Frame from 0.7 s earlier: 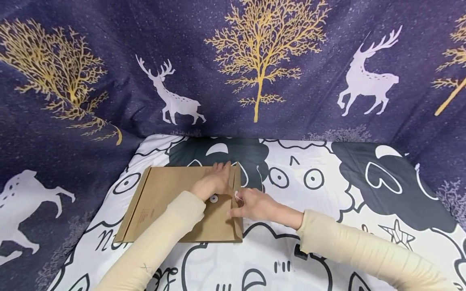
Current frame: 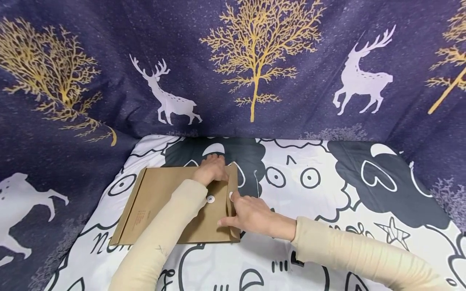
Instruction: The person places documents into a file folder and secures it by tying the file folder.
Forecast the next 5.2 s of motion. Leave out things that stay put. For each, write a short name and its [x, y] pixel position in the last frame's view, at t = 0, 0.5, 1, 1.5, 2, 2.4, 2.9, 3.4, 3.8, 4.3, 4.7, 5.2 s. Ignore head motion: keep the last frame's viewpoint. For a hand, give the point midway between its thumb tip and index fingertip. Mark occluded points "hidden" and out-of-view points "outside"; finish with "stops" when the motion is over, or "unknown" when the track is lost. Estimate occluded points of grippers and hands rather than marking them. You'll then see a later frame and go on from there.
brown paper file folder with string tie: [180, 204] [180, 203] [190, 209] [208, 211] [228, 209] [235, 206] [243, 204] [257, 208] [270, 211] [274, 210] stops
left hand: [224, 171] [223, 169] [222, 165] [228, 151] [231, 144] [232, 142] [236, 141] [236, 148] [238, 155] [237, 159] stops
right hand: [226, 216] [225, 216] [234, 211] [256, 189] [276, 178] [282, 176] [286, 166] [290, 159] [291, 159] [290, 159] [290, 163] [291, 163]

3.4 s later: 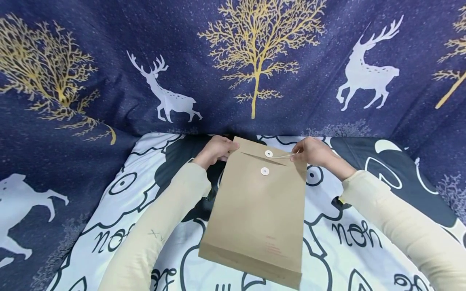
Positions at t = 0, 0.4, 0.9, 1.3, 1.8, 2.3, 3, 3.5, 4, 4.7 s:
brown paper file folder with string tie: [258, 207] [272, 210] [275, 209] stops
left hand: [237, 146] [239, 153] [238, 157] [236, 162] [238, 159] [255, 164] [261, 170] stops
right hand: [292, 156] [293, 156] [292, 157] [292, 160] [293, 161] [294, 165] [291, 174] [289, 182] [284, 191] [272, 193]

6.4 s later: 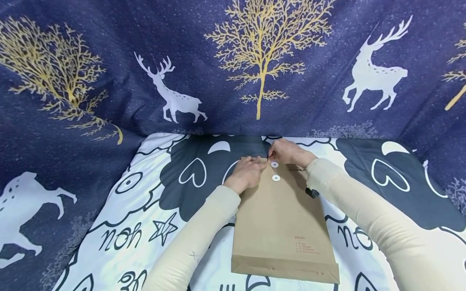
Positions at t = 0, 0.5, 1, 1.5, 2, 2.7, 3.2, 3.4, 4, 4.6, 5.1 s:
right hand: [269, 162] [277, 160] [290, 169] [294, 179] [292, 187] [275, 189] [270, 178] [272, 173] [282, 173] [289, 177] [287, 184]

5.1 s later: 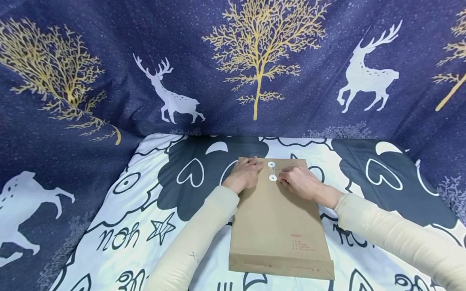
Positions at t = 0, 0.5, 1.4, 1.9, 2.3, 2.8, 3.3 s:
left hand: [259, 168] [259, 168] [259, 169] [259, 169] [259, 169] [259, 170] [251, 176]
right hand: [284, 184] [282, 187] [281, 195] [279, 203] [280, 208] [287, 206] [294, 199]

